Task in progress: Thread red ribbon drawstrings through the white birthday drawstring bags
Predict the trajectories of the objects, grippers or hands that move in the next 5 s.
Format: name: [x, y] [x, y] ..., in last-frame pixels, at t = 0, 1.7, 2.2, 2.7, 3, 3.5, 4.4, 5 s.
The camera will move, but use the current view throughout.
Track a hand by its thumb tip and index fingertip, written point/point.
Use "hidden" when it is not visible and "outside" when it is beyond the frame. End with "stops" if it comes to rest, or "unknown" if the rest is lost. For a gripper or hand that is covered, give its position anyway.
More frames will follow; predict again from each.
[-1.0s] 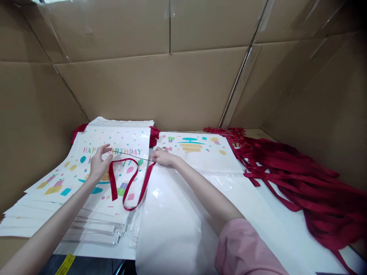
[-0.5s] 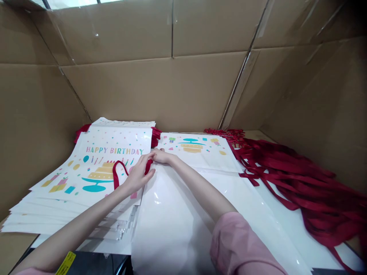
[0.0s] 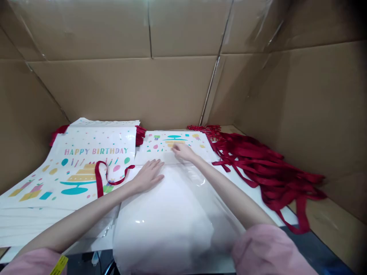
white Happy Birthday drawstring bag: [175, 206] hidden [179, 211] [183, 217] [183, 217] [183, 217] [177, 216] [196, 209]
red ribbon: [108, 176] hidden hidden [241, 160] [201, 189] [196, 190] [200, 185] [189, 166]
thin metal threading rod: hidden hidden hidden [206, 144] [149, 163] [142, 155] [116, 141] [75, 155]

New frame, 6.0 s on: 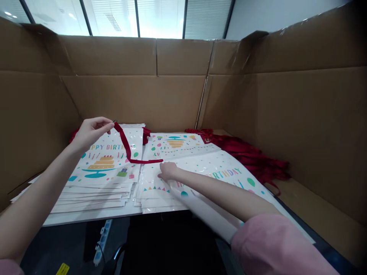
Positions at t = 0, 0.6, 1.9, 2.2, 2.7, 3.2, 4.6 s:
white Happy Birthday drawstring bag: [227, 187] [210, 183] [205, 180] [204, 178] [205, 179] stops
red ribbon: [132, 160] [134, 153] [141, 149] [139, 150] [146, 168] [147, 170] [145, 172]
thin metal threading rod: hidden [93, 144] [112, 137] [109, 138] [121, 143] [138, 142] [136, 141]
left hand: [115, 125]/[115, 127] [134, 127]/[133, 131] [142, 128]/[141, 131] [140, 129]/[139, 132] [157, 152]/[155, 156] [163, 159]/[163, 162] [161, 157]/[160, 159]
right hand: [159, 176]/[162, 170] [155, 159]/[153, 158] [155, 159]/[151, 161] [155, 156]/[154, 156] [169, 161]/[168, 162] [169, 161]/[169, 163] [167, 167]/[165, 163]

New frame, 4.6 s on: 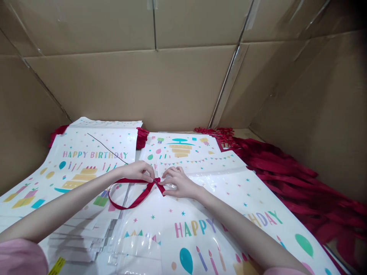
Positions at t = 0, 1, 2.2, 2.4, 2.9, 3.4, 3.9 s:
red ribbon: [127, 207] [135, 206] [130, 198] [133, 194] [135, 187] [138, 183] [148, 179]
thin metal threading rod: [118, 157] [113, 163] [118, 170] [120, 171] [136, 175] [143, 177] [148, 170]
left hand: [154, 181]/[153, 183] [162, 178]/[156, 178] [148, 173]/[147, 178] [155, 174]/[154, 179] [128, 171]/[125, 171] [137, 173]/[135, 176] [148, 168]/[143, 172]
right hand: [162, 196]/[160, 186] [163, 197]/[161, 179] [163, 195]/[157, 182] [163, 195]/[157, 182] [164, 194]/[157, 179] [163, 195]/[158, 175] [164, 196]/[160, 174]

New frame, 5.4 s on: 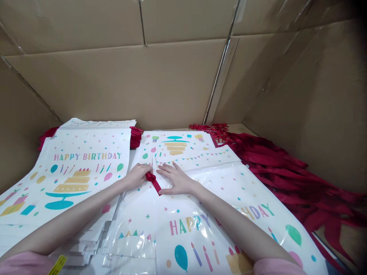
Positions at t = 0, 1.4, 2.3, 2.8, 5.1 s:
white Happy Birthday drawstring bag: [215, 214] [198, 218] [191, 220] [190, 218] [191, 220]
red ribbon: [154, 182] [143, 186] [135, 187] stops
left hand: [144, 174]/[150, 176] [141, 179]/[145, 169] [136, 185]/[146, 174] [133, 184]/[148, 178] [134, 184]/[149, 173]

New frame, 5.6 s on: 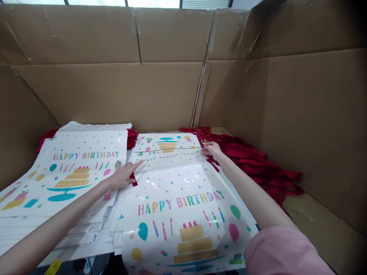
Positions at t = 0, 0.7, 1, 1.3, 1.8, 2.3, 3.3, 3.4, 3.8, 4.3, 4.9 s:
left hand: [133, 178]/[142, 161] [133, 178]/[142, 164] [133, 177]/[142, 165] [133, 177]/[142, 165] [134, 177]/[142, 165] [134, 178]/[141, 162] [134, 179]/[141, 162] [135, 178]/[141, 162] [135, 179]/[141, 162] [134, 179]/[141, 162] [147, 159]/[148, 155]
right hand: [204, 147]/[205, 145] [213, 156]/[216, 157] [213, 155]/[216, 156] [212, 155]/[218, 158] [213, 156]/[218, 158] [213, 157]/[218, 159] [214, 157]/[219, 159] [215, 155]/[217, 156] [191, 169]/[189, 159] [191, 172]/[189, 162] [185, 157]/[183, 153]

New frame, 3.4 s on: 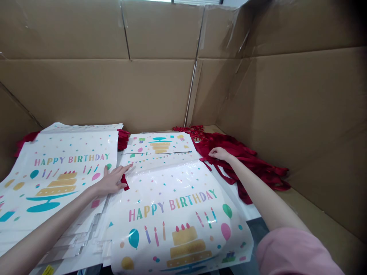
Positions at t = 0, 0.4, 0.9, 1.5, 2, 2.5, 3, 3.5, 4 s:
white Happy Birthday drawstring bag: [174, 205] [174, 206] [173, 207] [170, 207] [170, 206] [169, 209] [160, 252] outside outside
red ribbon: [125, 183] [125, 183] [124, 183] [123, 184] [123, 184] [118, 186] [92, 220] outside outside
left hand: [126, 182]/[133, 164] [126, 182]/[132, 165] [125, 182]/[132, 164] [140, 161]/[141, 156] [139, 158]/[139, 157] [128, 157]/[131, 160] [113, 176]/[117, 181] [68, 241]/[87, 244] [55, 267]/[71, 273]
right hand: [207, 154]/[210, 155] [184, 169]/[182, 159] [184, 172]/[182, 162] [178, 157]/[177, 153] [178, 156]/[177, 153] [185, 149]/[182, 152] [192, 170]/[191, 171] [217, 205]/[204, 207] [218, 229]/[210, 236]

